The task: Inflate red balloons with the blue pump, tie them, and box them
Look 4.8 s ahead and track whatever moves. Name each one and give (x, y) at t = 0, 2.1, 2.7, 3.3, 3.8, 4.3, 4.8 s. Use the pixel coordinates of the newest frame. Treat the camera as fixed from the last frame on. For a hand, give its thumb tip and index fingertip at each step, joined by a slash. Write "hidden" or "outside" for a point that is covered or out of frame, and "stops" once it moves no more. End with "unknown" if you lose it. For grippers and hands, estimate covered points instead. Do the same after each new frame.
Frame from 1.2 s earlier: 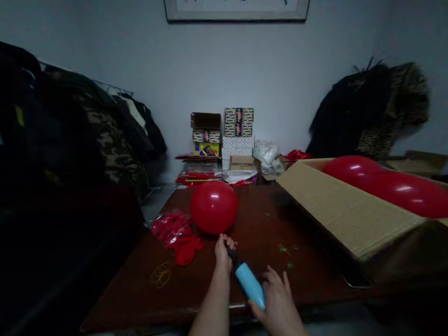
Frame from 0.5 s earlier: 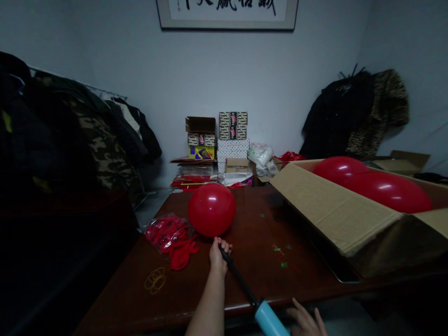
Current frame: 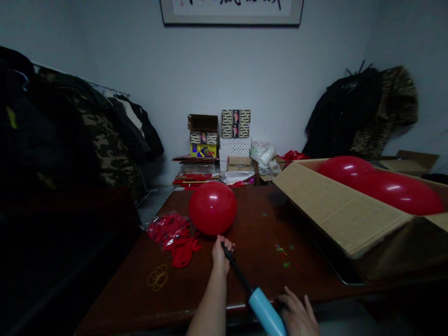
blue hand pump: (262, 307) (267, 309) (244, 274) (269, 311) (273, 319) (267, 310) (250, 285)
right hand: (278, 327)/(277, 320) (279, 329)/(285, 326) (249, 290)/(255, 278) (284, 334)/(283, 323) unknown

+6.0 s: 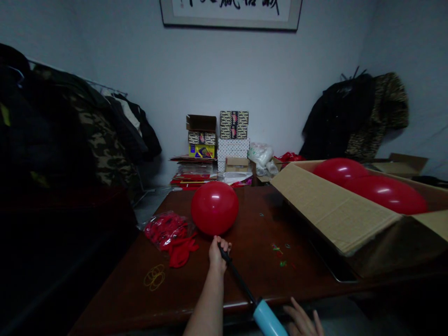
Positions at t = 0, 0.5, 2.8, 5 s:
blue hand pump: (265, 315) (256, 304) (261, 306) (255, 302)

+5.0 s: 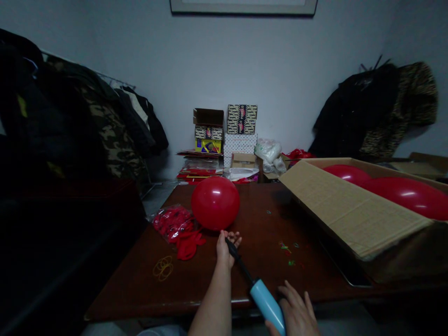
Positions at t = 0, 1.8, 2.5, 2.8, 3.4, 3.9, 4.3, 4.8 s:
inflated red balloon: (216, 203) (218, 203) (218, 203) (218, 203) (219, 196) (208, 189) (222, 195) (235, 189)
blue hand pump: (263, 300) (268, 304) (245, 272) (246, 270) (265, 265) (255, 246) (249, 243) (273, 252)
left hand: (224, 230)/(227, 235) (223, 230)/(225, 237) (223, 229)/(226, 236) (224, 229)/(226, 236) (217, 217)/(218, 223) (219, 215)/(220, 223) (226, 218)/(228, 226) (233, 217)/(237, 218)
right hand: (271, 322)/(275, 304) (274, 325)/(279, 310) (249, 283)/(254, 276) (250, 282)/(253, 269) (267, 278)/(269, 269) (255, 256)/(259, 249) (247, 252)/(253, 244) (245, 228)/(236, 212)

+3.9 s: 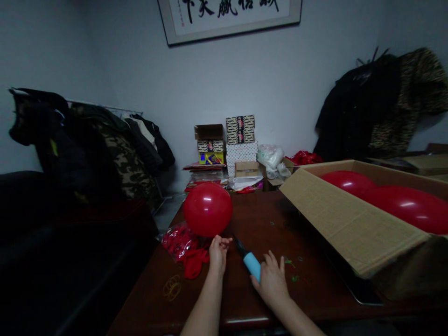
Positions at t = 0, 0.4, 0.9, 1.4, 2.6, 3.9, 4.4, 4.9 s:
inflated red balloon: (208, 210) (221, 215) (232, 209) (250, 207) (246, 221) (261, 223) (255, 223) (264, 225)
blue hand pump: (253, 266) (249, 262) (261, 278) stops
left hand: (219, 235)/(221, 243) (225, 238)/(229, 245) (232, 237)/(236, 237) (243, 238)/(247, 250) (249, 231)/(253, 229) (272, 253)/(276, 251) (268, 246)/(270, 244) (260, 238)/(261, 239)
right hand: (255, 274)/(261, 267) (249, 270)/(255, 261) (243, 247)/(232, 233) (242, 237)/(237, 232) (269, 231)/(263, 219) (300, 249)/(294, 249) (281, 246)/(278, 246) (267, 240)/(263, 238)

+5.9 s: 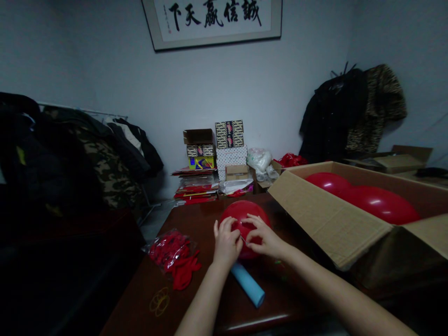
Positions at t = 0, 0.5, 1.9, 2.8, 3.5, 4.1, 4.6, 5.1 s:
inflated red balloon: (246, 229) (249, 234) (237, 224) (238, 233) (234, 235) (219, 239) (216, 245) (212, 244)
left hand: (240, 239)/(242, 239) (242, 238)/(244, 238) (228, 235)/(230, 237) (223, 241)/(227, 238) (220, 241)/(225, 239) (216, 242)/(221, 238) (216, 250)/(219, 250) (215, 236)/(218, 233)
right hand: (249, 245)/(247, 244) (244, 230)/(238, 227) (231, 234)/(229, 233) (226, 237)/(226, 238) (222, 241)/(223, 238) (220, 241)/(220, 240) (221, 237)/(221, 236) (223, 236)/(221, 235)

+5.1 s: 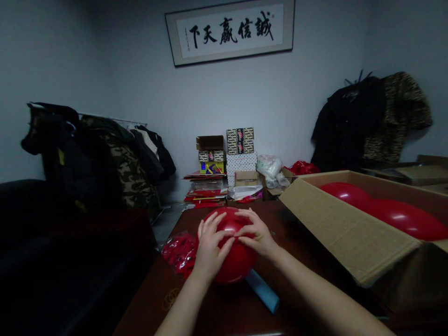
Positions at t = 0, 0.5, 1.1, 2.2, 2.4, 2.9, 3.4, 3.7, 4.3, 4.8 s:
inflated red balloon: (227, 245) (241, 239) (232, 222) (221, 233) (215, 231) (218, 247) (212, 259) (214, 256) (213, 260) (212, 267)
left hand: (230, 237)/(234, 235) (231, 236)/(233, 239) (226, 236)/(229, 236) (219, 236)/(219, 237) (215, 238)/(217, 238) (208, 244)/(208, 251) (197, 242)/(203, 242) (216, 251)/(214, 239) (208, 259)/(213, 258) (214, 255)/(220, 251)
right hand: (238, 238)/(236, 237) (240, 240)/(236, 238) (238, 242)/(235, 240) (230, 238)/(227, 238) (227, 239)/(225, 239) (222, 241)/(222, 242) (216, 245)/(218, 245) (218, 249)/(219, 250) (213, 262)/(209, 260) (217, 250)/(217, 251)

